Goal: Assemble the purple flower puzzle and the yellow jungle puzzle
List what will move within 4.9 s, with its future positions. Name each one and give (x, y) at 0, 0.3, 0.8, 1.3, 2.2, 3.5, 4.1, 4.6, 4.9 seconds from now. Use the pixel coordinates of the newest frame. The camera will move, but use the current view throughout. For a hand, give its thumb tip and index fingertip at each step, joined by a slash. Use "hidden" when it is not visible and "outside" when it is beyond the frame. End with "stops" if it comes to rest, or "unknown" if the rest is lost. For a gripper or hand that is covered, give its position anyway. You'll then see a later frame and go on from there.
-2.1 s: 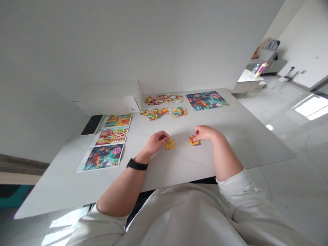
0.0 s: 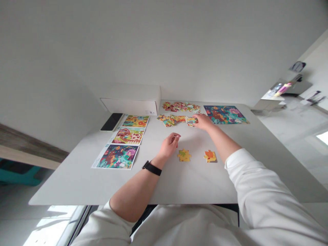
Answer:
cream and green puzzle piece: hidden hidden hidden hidden (195, 116) (187, 138) (198, 133) (190, 132) (192, 133)
left hand: (180, 135)/(180, 138) (180, 135)/(180, 138) (180, 136)/(180, 138) (180, 138)/(181, 138) (181, 137)/(181, 138) (186, 140)/(182, 139) (189, 157)/(189, 148) (187, 163)/(191, 153) (186, 162)/(190, 152)
right hand: (193, 124)/(192, 117) (188, 124)/(186, 117) (195, 124)/(194, 118) (195, 117)/(197, 116) (195, 118)/(197, 117) (189, 142)/(189, 132) (200, 136)/(198, 132) (194, 134)/(190, 133) (200, 138)/(197, 135)

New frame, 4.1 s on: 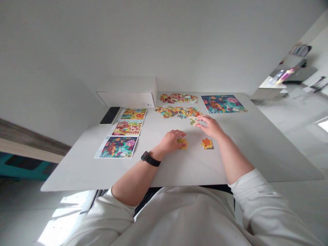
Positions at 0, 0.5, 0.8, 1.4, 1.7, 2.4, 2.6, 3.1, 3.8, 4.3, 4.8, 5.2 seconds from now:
orange and yellow puzzle piece: (207, 143) (207, 143) (207, 143) (211, 150) stops
yellow puzzle piece with green leaf: (183, 143) (182, 145) (181, 144) (184, 151) (184, 152) stops
cream and green puzzle piece: (194, 122) (187, 122) (189, 123) (189, 123) (189, 123) (189, 123) (189, 123) (188, 121) (187, 123) stops
left hand: (186, 146)/(186, 137) (184, 151)/(188, 142) (183, 150)/(187, 141) (185, 157)/(189, 148) (185, 157)/(189, 149) (187, 153)/(189, 145) (182, 138)/(183, 135) (182, 123)/(183, 119) (183, 125)/(184, 119) (184, 127)/(187, 124) (183, 126)/(186, 123) (181, 117)/(182, 115)
right hand: (197, 125)/(195, 122) (191, 125)/(188, 124) (196, 127)/(194, 125) (209, 155)/(205, 147) (210, 156)/(205, 148) (208, 146)/(205, 138) (205, 134)/(202, 129) (188, 126)/(189, 121) (201, 109)/(200, 106) (194, 111)/(195, 110) unknown

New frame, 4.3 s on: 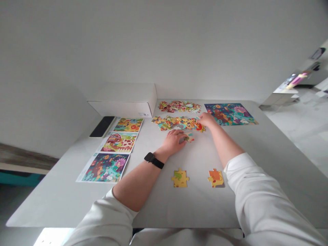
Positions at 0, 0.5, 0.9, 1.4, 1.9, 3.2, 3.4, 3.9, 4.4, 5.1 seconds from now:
light blue and green puzzle piece: hidden hidden (195, 120) (183, 133) stops
left hand: (185, 141)/(188, 137) (183, 141)/(187, 137) (181, 131)/(182, 129) (184, 130)/(180, 127) (181, 127)/(177, 130) (184, 134)/(180, 132) stops

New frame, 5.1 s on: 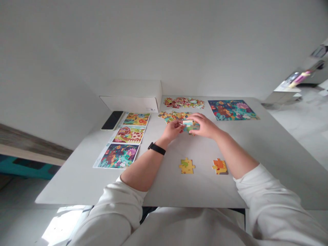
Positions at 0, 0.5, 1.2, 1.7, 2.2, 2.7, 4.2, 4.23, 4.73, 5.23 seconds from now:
cream and green puzzle piece: hidden hidden (193, 132) (187, 132) (180, 134) stops
light blue and green puzzle piece: (188, 125) (188, 126) (204, 120) (200, 125) (199, 133) stops
left hand: (188, 125)/(183, 125) (187, 122)/(183, 123) (194, 137)/(195, 129) (187, 136)/(188, 127) (179, 136)/(181, 132) (177, 131)/(180, 127) (173, 127)/(176, 123) (173, 128)/(176, 123) (172, 127)/(173, 120) (175, 117)/(177, 114)
right hand: (189, 130)/(186, 120) (191, 131)/(184, 122) (202, 124)/(197, 117) (202, 128)/(197, 123) (200, 137)/(196, 135) (200, 133)/(195, 131) (199, 120)/(198, 116) (199, 119)/(197, 116) (197, 118)/(195, 113) (201, 116)/(204, 116)

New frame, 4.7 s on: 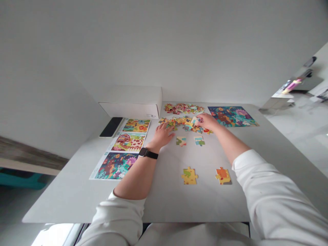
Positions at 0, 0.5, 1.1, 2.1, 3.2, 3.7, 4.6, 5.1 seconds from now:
cream, teal and pink puzzle piece: (195, 122) (203, 121) (193, 128) (190, 131) (187, 140) (187, 140) (184, 140) (184, 141)
left hand: (172, 134)/(174, 127) (176, 124)/(178, 121) (186, 127)/(183, 126) (183, 130)/(185, 129) (181, 144)/(184, 139) (182, 145)/(185, 142) (176, 144)/(179, 141) (176, 141)/(180, 137)
right hand: (197, 124)/(196, 119) (203, 123)/(206, 123) (196, 131)/(197, 130) (195, 136)/(190, 132) (194, 144)/(190, 142) (196, 143)/(191, 138) (201, 144)/(197, 139) (204, 140)/(200, 136)

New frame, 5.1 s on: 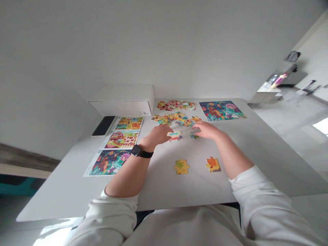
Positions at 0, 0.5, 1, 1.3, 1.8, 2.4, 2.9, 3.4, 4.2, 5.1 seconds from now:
bunch of loose jungle puzzle pieces: (189, 120) (189, 120) (185, 121) (185, 121) (186, 120) (190, 120) (186, 120) (183, 119) (174, 117) (173, 117)
left hand: (169, 136)/(173, 133) (169, 119)/(165, 127) (168, 120)/(164, 129) (168, 121)/(164, 130) (169, 120)/(165, 129) (169, 123)/(166, 130) (167, 126)/(168, 121) (169, 128)/(171, 122) (165, 125)/(169, 123) (166, 127)/(171, 123)
right hand: (195, 134)/(192, 130) (203, 125)/(201, 121) (188, 124)/(189, 121) (191, 122)/(191, 119) (191, 128)/(190, 121) (200, 128)/(197, 121) (190, 126)/(188, 119) (192, 123)/(191, 121) (176, 122)/(176, 115) (180, 119)/(178, 113)

